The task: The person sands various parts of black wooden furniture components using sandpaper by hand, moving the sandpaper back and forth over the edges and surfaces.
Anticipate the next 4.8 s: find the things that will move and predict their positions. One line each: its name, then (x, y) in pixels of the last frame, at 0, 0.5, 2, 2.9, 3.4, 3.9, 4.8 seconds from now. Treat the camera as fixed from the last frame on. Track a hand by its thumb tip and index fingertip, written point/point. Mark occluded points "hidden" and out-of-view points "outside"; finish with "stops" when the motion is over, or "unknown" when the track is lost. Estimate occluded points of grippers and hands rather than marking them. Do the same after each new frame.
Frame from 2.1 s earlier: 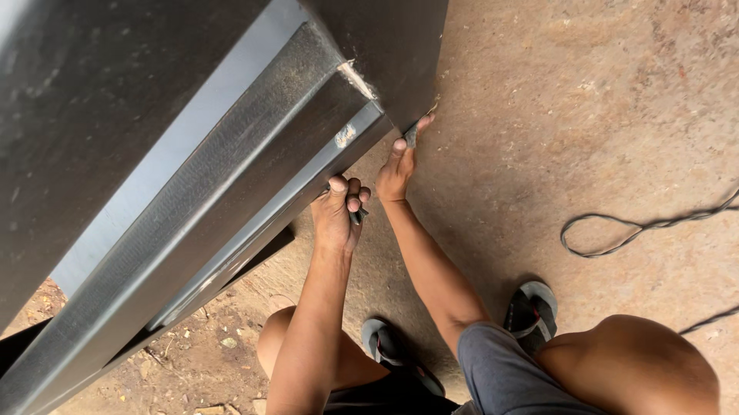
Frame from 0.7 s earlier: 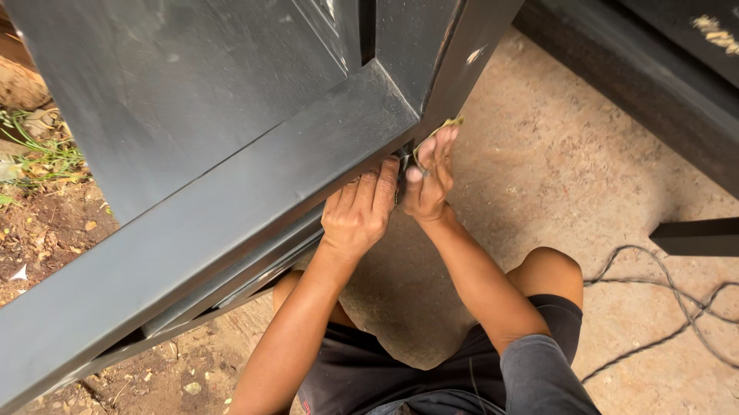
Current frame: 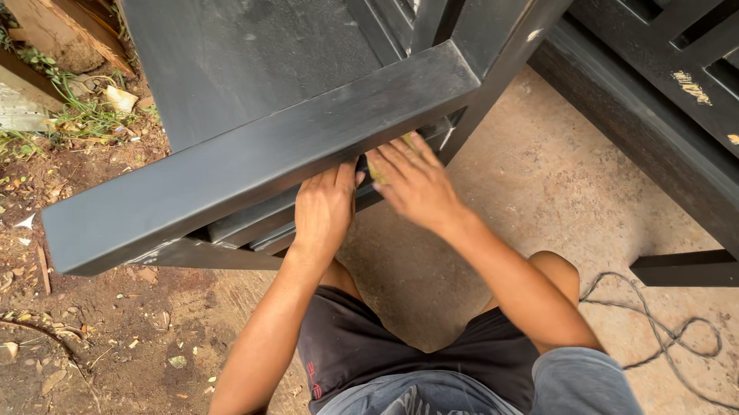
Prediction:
yellow-backed gray sandpaper disc: (379, 168) (414, 139) (442, 125) (433, 123) (428, 121) (454, 160) (484, 89)
right hand: (381, 182)/(378, 147) (437, 152)/(419, 122) (428, 156)/(411, 134) (453, 152)/(448, 104) (454, 147)/(431, 111) (482, 177)/(473, 137) (465, 110)/(493, 74)

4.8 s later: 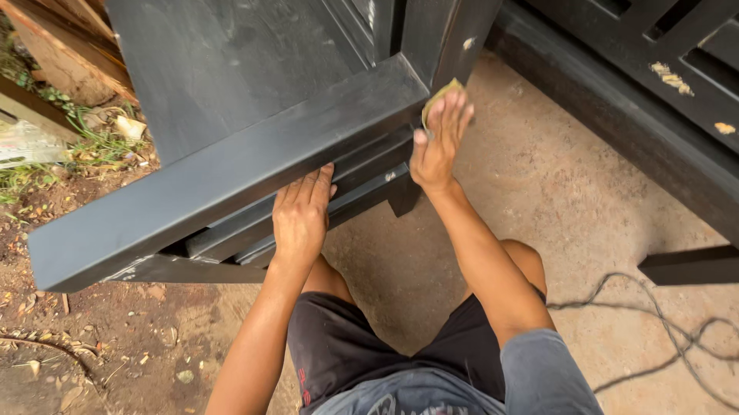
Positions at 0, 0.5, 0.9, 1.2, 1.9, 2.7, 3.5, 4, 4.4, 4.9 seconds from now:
yellow-backed gray sandpaper disc: (441, 99) (346, 167) (278, 215) hidden hidden (243, 225) (324, 199) (400, 130) (407, 162) (315, 218)
left hand: (332, 187)/(326, 167) (307, 223)/(313, 192) (140, 237)/(125, 223) (140, 228)/(123, 218) (135, 232)/(116, 224) (138, 231)/(121, 221) (235, 250)/(217, 235) (239, 236)/(212, 219) stops

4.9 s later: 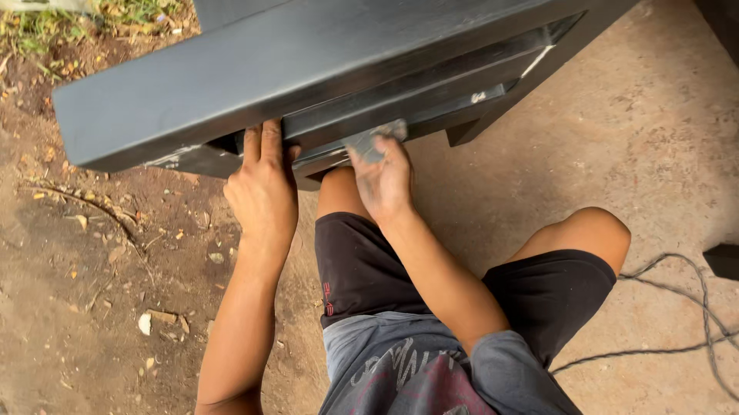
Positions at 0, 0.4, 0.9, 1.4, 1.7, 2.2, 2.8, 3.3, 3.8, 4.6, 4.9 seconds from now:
yellow-backed gray sandpaper disc: (376, 139) (315, 168) (525, 79) (492, 98) (490, 111) (546, 75) outside outside hidden hidden hidden
left hand: (293, 147)/(266, 116) (288, 145)/(269, 120) (506, 74)/(511, 40) (479, 84)/(478, 43) (491, 78)/(487, 44) (501, 86)/(495, 49) (525, 87)/(523, 46) (510, 107)/(528, 51) (259, 221)/(259, 201) unknown
right hand: (394, 138)/(401, 126) (356, 159)/(355, 149) (533, 98)/(508, 108) (502, 111)/(484, 104) (496, 114)/(479, 113) (556, 94)/(539, 69) outside outside unknown

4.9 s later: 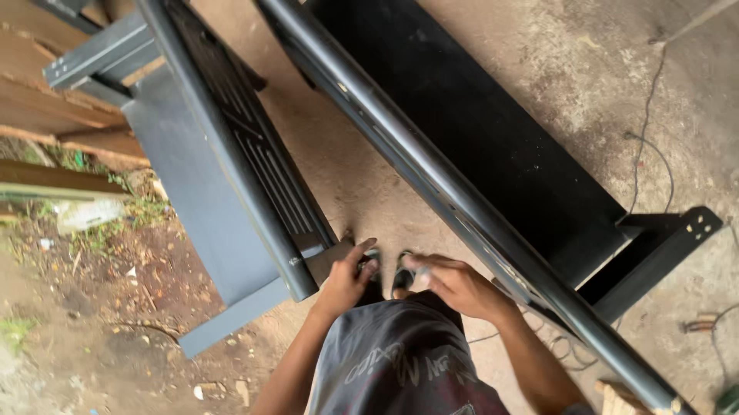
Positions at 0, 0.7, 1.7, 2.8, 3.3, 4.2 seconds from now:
yellow-backed gray sandpaper disc: (416, 271) (365, 197) (664, 323) (635, 313) (614, 297) (559, 238)
black wooden bench with filler spots: (473, 161) (473, 161) (472, 184) (486, 196) (485, 175) (483, 105)
left hand: (372, 262)/(371, 239) (405, 273)/(416, 254) (578, 335)/(580, 340) (590, 342)/(597, 343) (574, 318)/(582, 316) (492, 195)/(504, 205)
right hand: (420, 274)/(406, 255) (417, 93)/(409, 86) (666, 293)/(652, 296) (630, 276)/(623, 290) (605, 263)/(603, 277) (553, 204)/(548, 208)

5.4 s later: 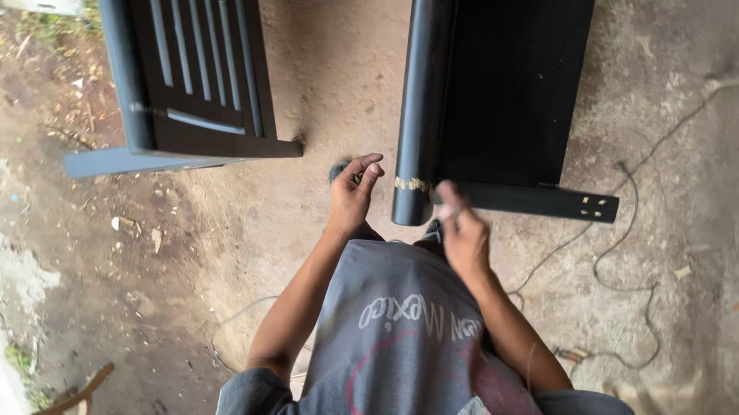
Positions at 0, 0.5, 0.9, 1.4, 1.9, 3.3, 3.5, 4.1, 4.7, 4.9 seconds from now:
yellow-backed gray sandpaper disc: (445, 213) (381, 188) (422, 182) (449, 167) (435, 145) (442, 158) (432, 166) (443, 158) (431, 188) (425, 161)
small folded dark sandpaper scrap: hidden (344, 137) (388, 128) hidden hidden hidden hidden hidden hidden hidden
left hand: (379, 167)/(382, 157) (363, 157)/(374, 145) (409, 150)/(405, 140) (435, 108)/(444, 93) (426, 104)/(439, 98) (438, 95)/(441, 87) (434, 96)/(438, 88) (440, 92)/(445, 82) (438, 95)/(443, 86) (436, 87)/(443, 76)
right hand: (459, 201)/(460, 180) (376, 190)/(383, 177) (414, 181)/(422, 158) (435, 166)/(445, 153) (429, 143)/(440, 148) (431, 147)/(431, 153) (424, 167)/(415, 174) (427, 156)/(420, 162) (424, 178)/(425, 182) (422, 148)/(412, 156)

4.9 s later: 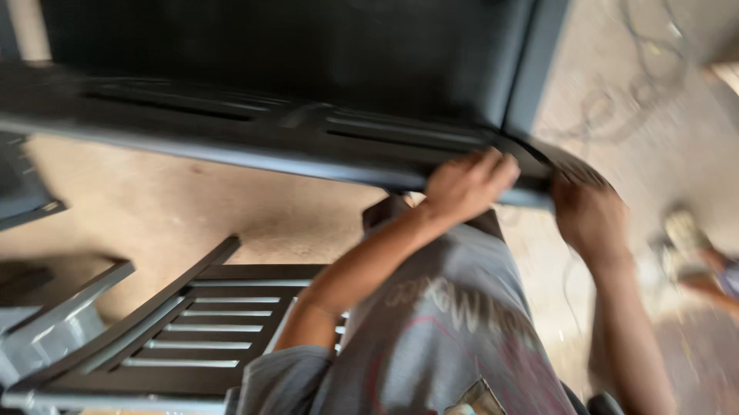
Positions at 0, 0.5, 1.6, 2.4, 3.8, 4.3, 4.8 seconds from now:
yellow-backed gray sandpaper disc: (568, 175) (552, 165) (552, 160) (555, 159) hidden (589, 177) (576, 190)
left hand: (507, 170)/(500, 163) (507, 161)/(496, 158) (503, 164)/(491, 162) (501, 171)/(490, 166) outside (525, 218)/(530, 168) (534, 220)/(548, 168)
right hand: (554, 179)/(554, 185) (560, 171)/(565, 178) (560, 165)/(559, 180) (560, 167)/(561, 171) (560, 180)/(556, 179) (579, 199)/(580, 174) (556, 213)/(569, 185)

